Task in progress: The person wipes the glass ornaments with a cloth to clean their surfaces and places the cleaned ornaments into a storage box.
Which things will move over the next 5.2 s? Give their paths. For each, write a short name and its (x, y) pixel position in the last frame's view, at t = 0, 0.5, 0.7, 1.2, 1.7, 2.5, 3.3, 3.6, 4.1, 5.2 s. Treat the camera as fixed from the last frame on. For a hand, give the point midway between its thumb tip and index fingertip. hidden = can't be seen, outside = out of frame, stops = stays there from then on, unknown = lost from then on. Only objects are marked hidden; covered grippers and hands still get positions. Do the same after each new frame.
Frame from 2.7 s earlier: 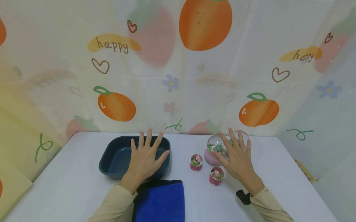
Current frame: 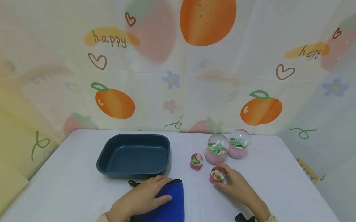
blue cloth with black backing: (164, 205) (164, 205) (166, 204) (166, 205) (167, 202) (168, 183) (175, 186) (181, 187) (186, 188) (183, 193)
small snow globe with pink base: (217, 175) (217, 177) (217, 178) (217, 176) (218, 172) (212, 177) (198, 189) (201, 185) (201, 188) (199, 190)
left hand: (170, 189) (166, 192) (165, 194) (166, 194) (168, 187) (160, 167) (170, 177) (177, 183) (179, 180) (180, 185)
right hand: (210, 174) (211, 176) (211, 177) (211, 175) (212, 171) (208, 177) (195, 190) (196, 185) (194, 187) (197, 190)

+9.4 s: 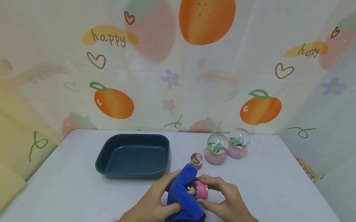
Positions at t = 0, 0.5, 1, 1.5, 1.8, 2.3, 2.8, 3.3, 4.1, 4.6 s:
right hand: (197, 189) (194, 195) (197, 190) (198, 190) (195, 193) (194, 196) (193, 199) (194, 199) (196, 189) (197, 187)

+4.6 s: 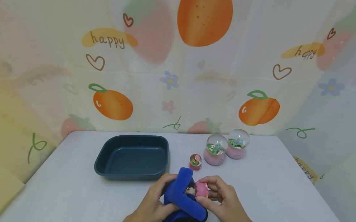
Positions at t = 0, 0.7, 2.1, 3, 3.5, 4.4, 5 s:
right hand: (196, 187) (196, 189) (193, 195) (196, 190) (197, 186) (198, 187) (198, 189)

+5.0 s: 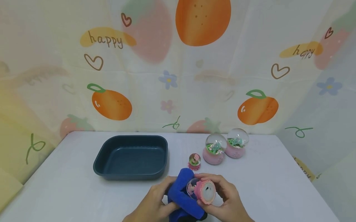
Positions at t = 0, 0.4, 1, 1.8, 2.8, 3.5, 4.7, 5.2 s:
small snow globe with pink base: (201, 190) (204, 183) (194, 192) (196, 190) (198, 187) (196, 189) (195, 194) (197, 197)
left hand: (181, 191) (176, 185) (181, 188) (179, 187) (177, 185) (178, 185) (181, 189) (178, 193)
right hand: (197, 189) (200, 183) (192, 192) (194, 190) (196, 188) (193, 193) (192, 196) (190, 199)

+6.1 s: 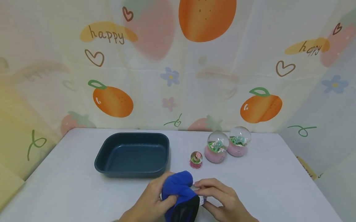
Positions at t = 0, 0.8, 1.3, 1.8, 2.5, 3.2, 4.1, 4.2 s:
blue cloth with black backing: (180, 195) (180, 197) (178, 194) (179, 194) (182, 196) (182, 192) (174, 190) (176, 193)
small snow globe with pink base: (198, 195) (198, 195) (197, 192) (197, 191) (199, 192) (196, 189) (204, 181) (204, 177)
left hand: (177, 186) (177, 191) (178, 186) (177, 187) (182, 188) (180, 185) (168, 182) (168, 186)
right hand: (195, 196) (195, 196) (198, 192) (197, 191) (200, 185) (194, 189) (203, 181) (203, 178)

